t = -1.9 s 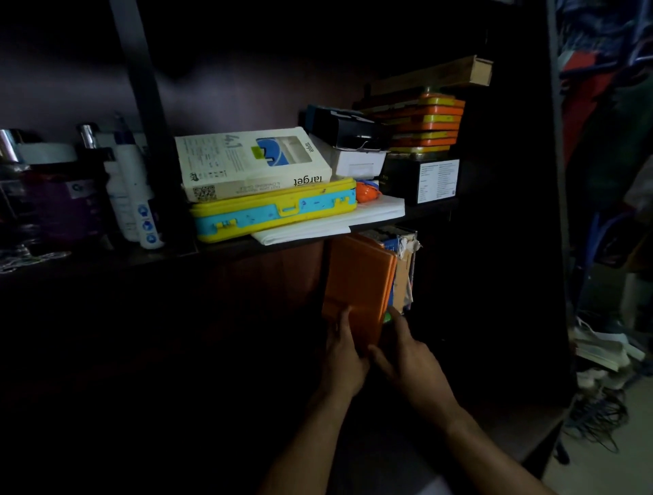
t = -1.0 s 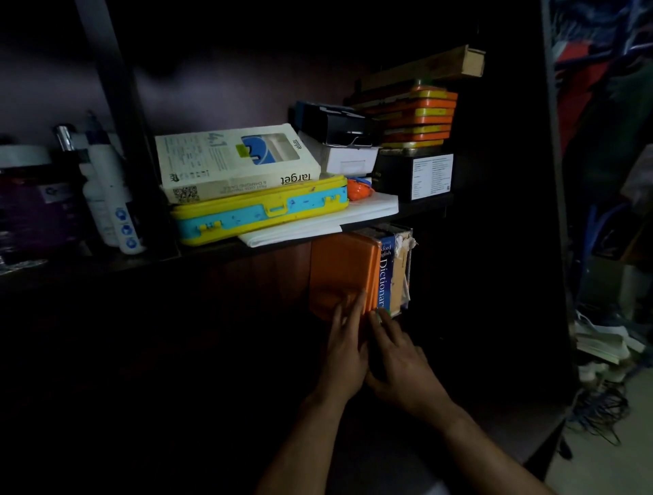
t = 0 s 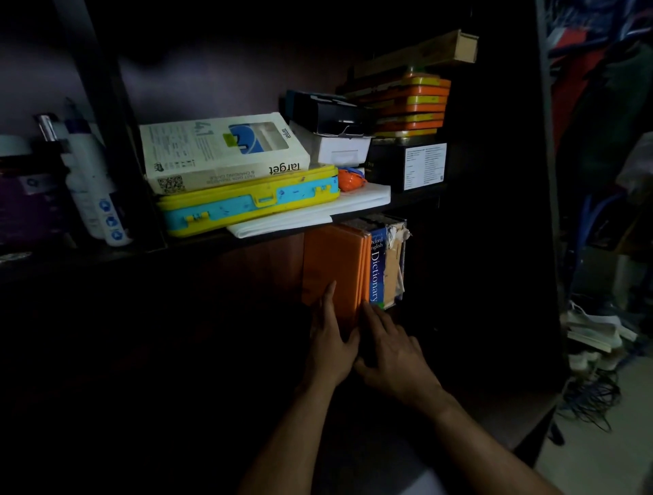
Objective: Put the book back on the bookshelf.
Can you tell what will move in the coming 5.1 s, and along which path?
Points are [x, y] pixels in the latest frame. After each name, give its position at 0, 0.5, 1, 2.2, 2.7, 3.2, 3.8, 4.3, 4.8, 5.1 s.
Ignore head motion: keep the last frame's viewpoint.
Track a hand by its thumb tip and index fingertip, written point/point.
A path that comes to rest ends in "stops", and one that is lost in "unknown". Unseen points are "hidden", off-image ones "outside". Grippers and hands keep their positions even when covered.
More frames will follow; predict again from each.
orange book: [336, 267] [352, 275] stops
left hand: [362, 326]/[330, 279] [451, 395]/[433, 349] outside unknown
right hand: [349, 358]/[365, 297] [438, 450]/[448, 360] unknown

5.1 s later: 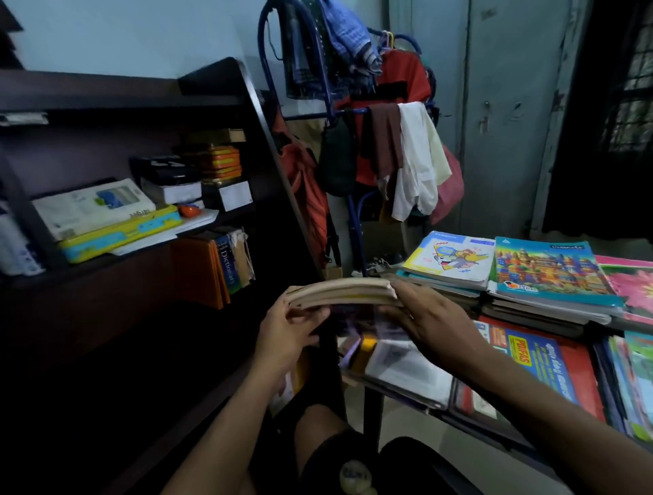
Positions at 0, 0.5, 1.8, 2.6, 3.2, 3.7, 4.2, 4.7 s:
purple jellyfish notebook: [342, 298] [175, 318] [139, 312] [143, 311] [138, 313] [135, 308] [151, 306] [193, 274]
yellow notebook: [342, 283] [122, 265] [134, 258] [145, 258] [133, 248] stops
yellow notebook: [342, 291] [153, 283] hidden hidden [159, 287] [176, 275] [178, 257] [178, 257]
left hand: [326, 311]/[316, 293] [203, 325]/[145, 303] [145, 314]/[98, 314] [146, 312]/[99, 315] [140, 315]/[100, 319] [134, 318]/[97, 319] [148, 313]/[112, 312] [188, 336]/[178, 313]
right hand: [381, 308]/[386, 293] [204, 298]/[211, 295] [192, 293]/[192, 284] [206, 296]/[206, 289] [195, 309]/[194, 299] [204, 290]/[211, 286] [187, 315]/[189, 299] [211, 297]/[215, 291]

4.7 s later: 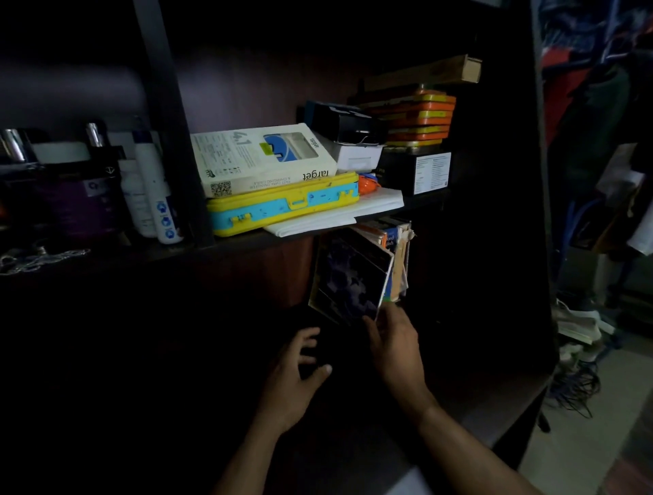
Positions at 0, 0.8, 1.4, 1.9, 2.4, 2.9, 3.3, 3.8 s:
left hand: [329, 367]/[321, 330] [348, 333]/[334, 295] [375, 338]/[361, 288] [358, 336]/[350, 297] [402, 383]/[389, 346] unknown
right hand: [366, 317]/[370, 309] [355, 328]/[367, 288] [358, 335]/[377, 287] [357, 329]/[379, 285] [402, 400]/[417, 348] unknown

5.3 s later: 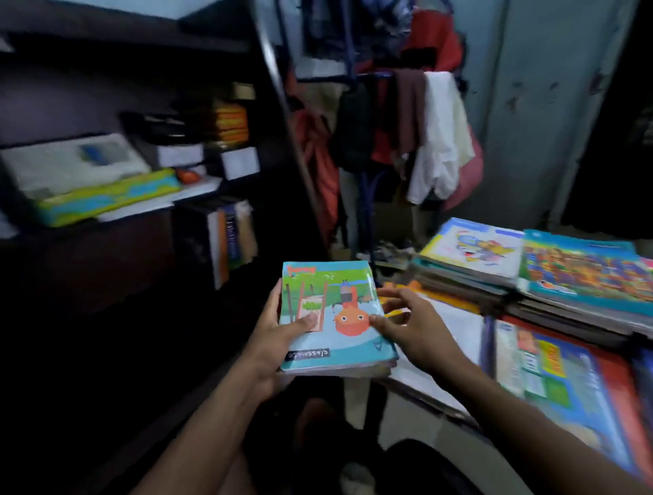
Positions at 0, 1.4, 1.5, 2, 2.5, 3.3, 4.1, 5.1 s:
purple jellyfish notebook: [196, 245] [196, 245] [196, 245] [196, 245] [182, 248] [178, 243] [178, 243] [171, 245]
teal cartoon notebook with purple back: [333, 314] [247, 246] [249, 250] [239, 245] [207, 244] [202, 239] [165, 234] [165, 234]
pink Camlin notebook: hidden [218, 331] [219, 333] [218, 333] [218, 333] [218, 333] [209, 320] [231, 252]
left hand: [319, 320]/[300, 281] [181, 325]/[174, 308] [189, 323]/[184, 313] [204, 300]/[199, 282] [210, 283]/[197, 260] [210, 291]/[204, 274] [197, 287]/[195, 279] [204, 283]/[185, 252]
right hand: [369, 318]/[374, 297] [275, 258]/[279, 252] [276, 254]/[279, 249] [269, 267]/[268, 256] [245, 267]/[241, 253] [241, 264]/[238, 263] [228, 307]/[218, 288] [247, 262]/[245, 248]

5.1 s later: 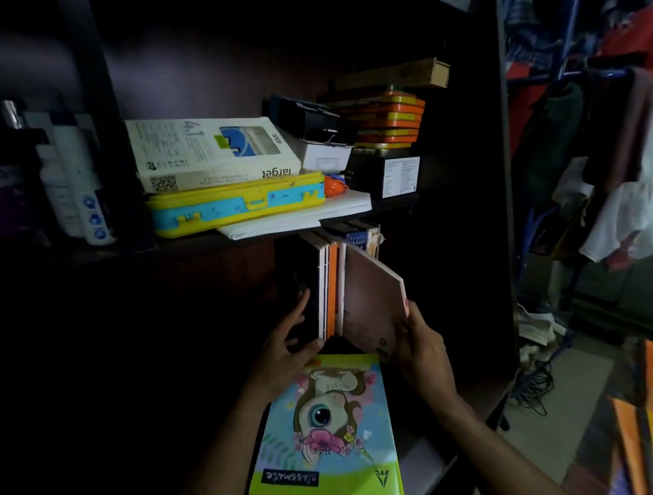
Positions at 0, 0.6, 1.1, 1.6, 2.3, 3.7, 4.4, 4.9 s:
pink Camlin notebook: [372, 301] [340, 286] [353, 281] [352, 278] [353, 284] [353, 284] [353, 284] hidden
green and blue unicorn notebook: [329, 426] [329, 426] [329, 426] [329, 426] [324, 397] [356, 286] [357, 289] [358, 276]
green parrot notebook: hidden hidden hidden hidden [328, 426] [328, 426] [328, 426] [326, 411]
left hand: [322, 337]/[307, 289] [317, 335]/[303, 287] [321, 340]/[310, 294] [336, 360]/[330, 350] [289, 319]/[288, 302] [317, 338]/[311, 306] [344, 383]/[336, 354] [322, 357]/[317, 324]
right hand: [393, 320]/[389, 298] [333, 298]/[329, 281] [347, 301]/[345, 310] [344, 310]/[344, 309] [349, 361]/[343, 336] [353, 297]/[356, 301] [355, 308]/[354, 311] [346, 305]/[361, 323]

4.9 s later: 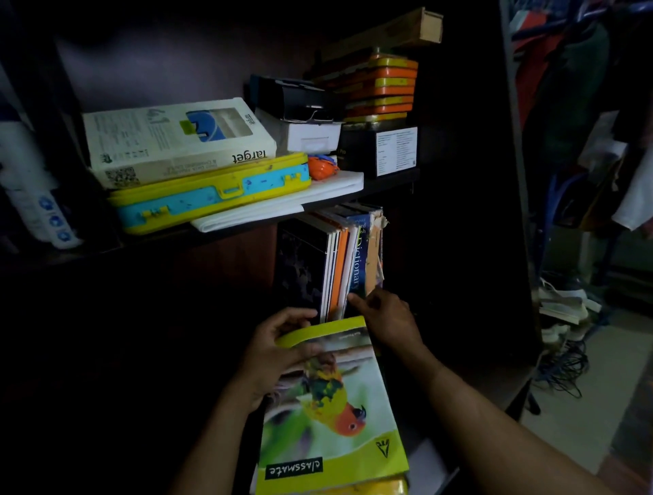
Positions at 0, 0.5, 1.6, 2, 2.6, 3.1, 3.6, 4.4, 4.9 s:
green parrot notebook: [329, 406] [338, 338] [385, 272] [363, 283] [356, 284] [341, 273] stops
waterfall notebook with yellow border: [372, 488] [372, 488] [372, 488] [372, 488] [372, 488] [331, 396] [456, 260] [388, 288] [362, 269]
left hand: [324, 350]/[317, 316] [293, 313]/[302, 299] [321, 323]/[301, 282] [322, 326]/[309, 283] [343, 365]/[332, 345] [290, 303]/[306, 304] [294, 314]/[299, 303] [329, 334]/[307, 282] [326, 331]/[303, 280]
right hand: [349, 294]/[366, 312] [361, 315]/[359, 299] [409, 301]/[405, 281] [374, 303]/[369, 283] [373, 308]/[376, 300] [358, 351]/[349, 325] [467, 301]/[490, 283] [398, 317]/[396, 295] [346, 288]/[358, 262]

